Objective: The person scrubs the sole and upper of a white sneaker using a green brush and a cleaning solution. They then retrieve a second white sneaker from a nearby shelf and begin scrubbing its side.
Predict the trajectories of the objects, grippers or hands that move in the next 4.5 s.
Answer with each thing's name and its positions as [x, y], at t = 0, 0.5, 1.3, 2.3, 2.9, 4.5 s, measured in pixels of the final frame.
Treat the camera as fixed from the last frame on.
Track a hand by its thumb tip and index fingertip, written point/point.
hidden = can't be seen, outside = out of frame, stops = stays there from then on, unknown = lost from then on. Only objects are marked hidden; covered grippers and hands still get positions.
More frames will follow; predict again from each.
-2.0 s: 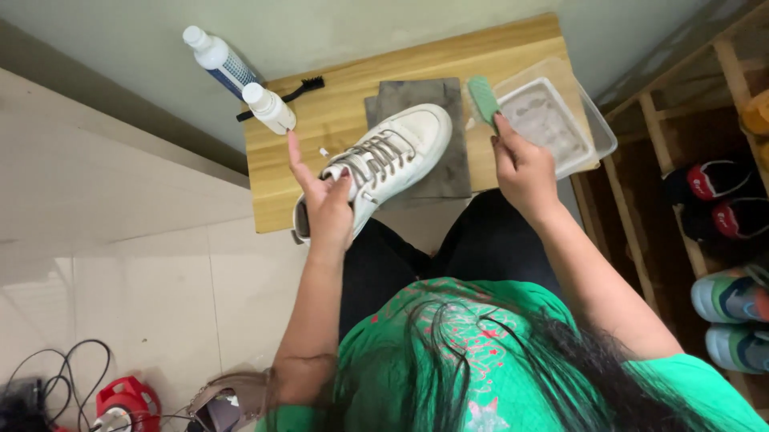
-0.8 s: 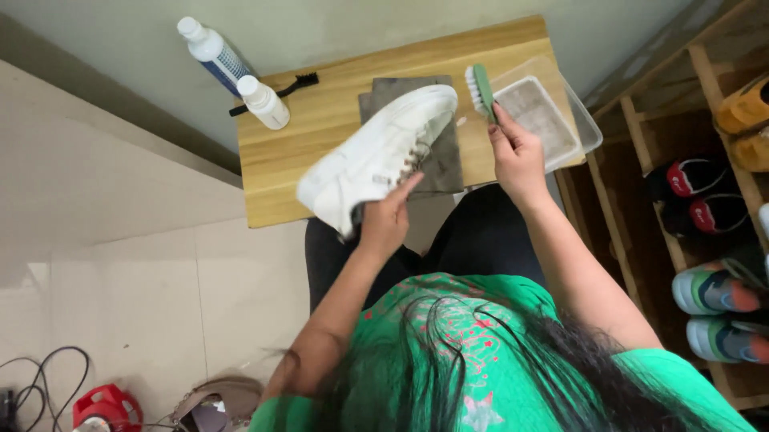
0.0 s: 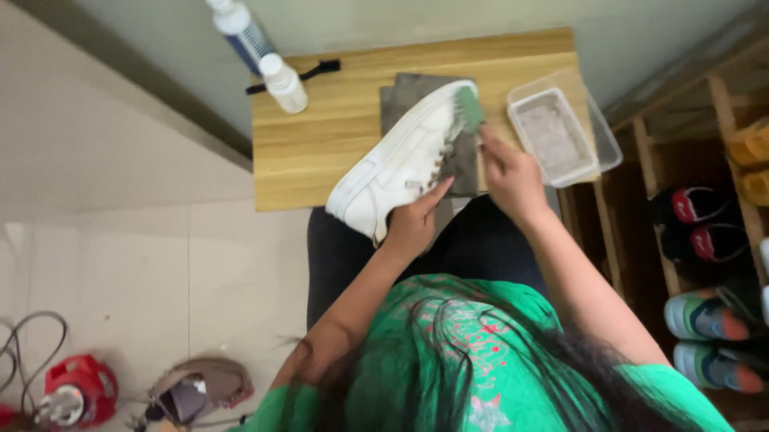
white sneaker with brown laces: [400, 162] [375, 145] [290, 156] [290, 154] [314, 145] [314, 145]
green scrub brush: [475, 120] [508, 116] [484, 147] [483, 147] [474, 150] [533, 170]
left hand: [427, 200]/[449, 172] [339, 152]/[319, 109] [246, 121]/[234, 97] [253, 137]/[212, 108] [214, 136]/[204, 115] outside
right hand: [493, 150]/[488, 129] [514, 144]/[517, 121] [492, 168]/[494, 147] [489, 171]/[491, 149] [480, 174]/[484, 150] outside

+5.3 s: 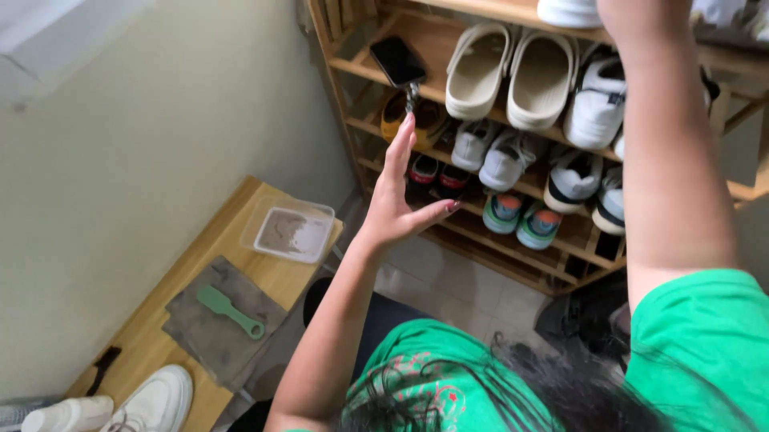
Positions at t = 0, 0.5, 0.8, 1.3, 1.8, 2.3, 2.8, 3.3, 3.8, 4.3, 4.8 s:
green scrub brush: [228, 311] [228, 311] [228, 311] [228, 311] [228, 311] [228, 311] [228, 311] [161, 304] [238, 238] [245, 225] [243, 230]
white perforated sneaker: [570, 12] outside outside [231, 171] [214, 291] [226, 310] [209, 331] [211, 331] [207, 312] [196, 299] [203, 297]
left hand: [454, 203]/[411, 123] [403, 196]/[351, 123] [414, 189]/[378, 123] [287, 232]/[275, 201] [248, 315]/[240, 300] [226, 348]/[211, 330] [191, 387]/[191, 367] [205, 375]/[193, 354] [209, 348]/[182, 327] [235, 331]/[182, 326] [246, 339]/[197, 339]

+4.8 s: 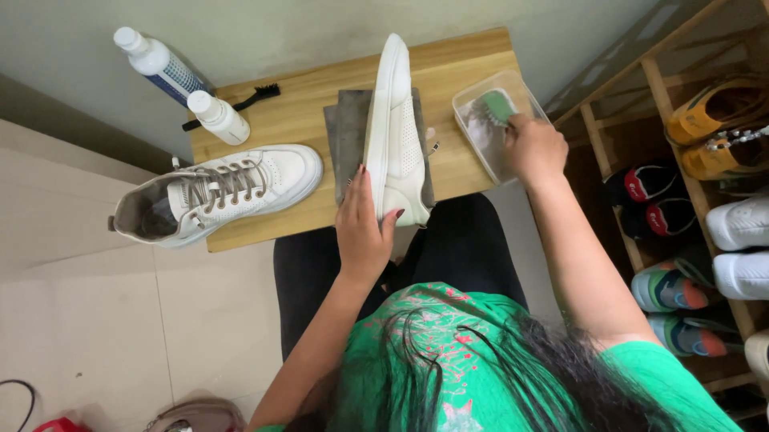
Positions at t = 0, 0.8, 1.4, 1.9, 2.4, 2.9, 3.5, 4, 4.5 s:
green scrub brush: [505, 114] [496, 118] [528, 151] [519, 156] [523, 158] [524, 161] stops
left hand: [400, 209]/[365, 171] [400, 212]/[367, 173] [401, 211]/[368, 174] [400, 212]/[366, 175] [395, 235]/[364, 186] [363, 218]/[351, 172] [373, 217]/[340, 183] [384, 222]/[339, 184] [379, 221]/[342, 187]
right hand: [508, 134]/[506, 127] [503, 138]/[501, 128] [532, 172]/[532, 161] [529, 175]/[528, 163] [528, 178]/[527, 167] [535, 181]/[532, 165] [540, 182]/[550, 165] [544, 179]/[554, 175] [546, 180]/[554, 173]

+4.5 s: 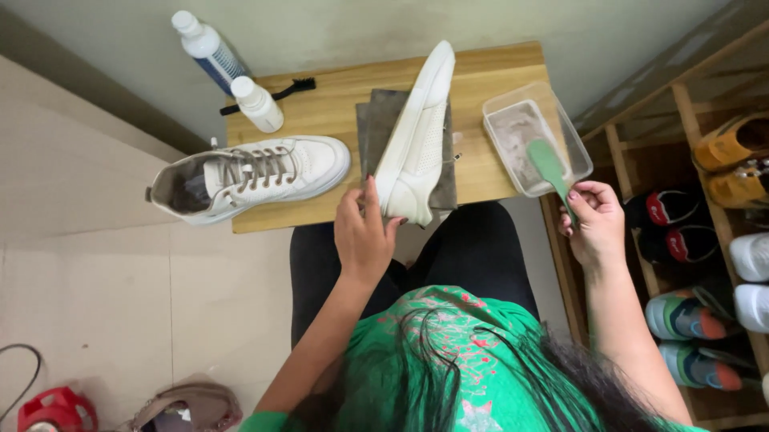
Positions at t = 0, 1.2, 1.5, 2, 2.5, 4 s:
green scrub brush: [553, 174] [426, 164] [426, 182] [431, 151] [408, 185] [438, 159]
white perforated sneaker: [416, 140] [412, 137] [416, 137] [412, 136] [405, 146] [405, 157]
left hand: [402, 216]/[370, 178] [392, 213]/[375, 189] [390, 215]/[378, 190] [408, 222]/[370, 175] [393, 220]/[344, 180] [393, 232]/[350, 187]
right hand: [570, 192]/[578, 186] [452, 185]/[440, 182] [458, 190]/[442, 181] [451, 179]/[437, 163] [436, 199]/[420, 187] [456, 188]/[440, 178]

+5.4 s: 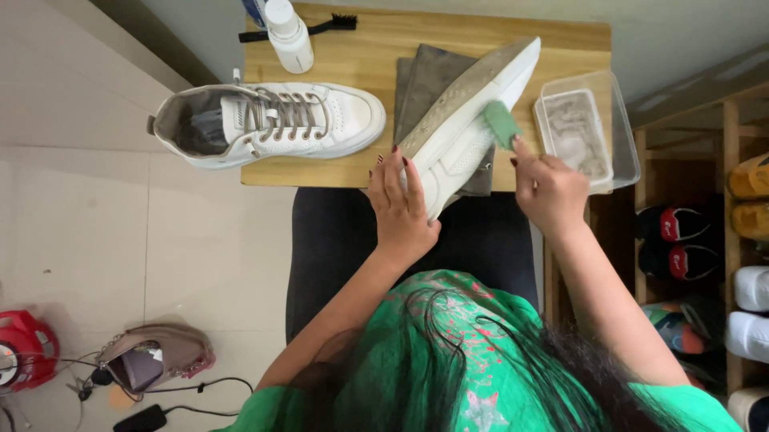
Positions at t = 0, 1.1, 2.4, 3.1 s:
green scrub brush: [507, 134] [457, 156] [464, 162] [460, 147]
left hand: [423, 213]/[409, 158] [402, 187]/[393, 162] [403, 187]/[399, 166] [391, 188]/[389, 166]
right hand: [510, 168]/[502, 157] [477, 185]/[466, 168] [483, 191]/[473, 178] [479, 182]/[466, 166]

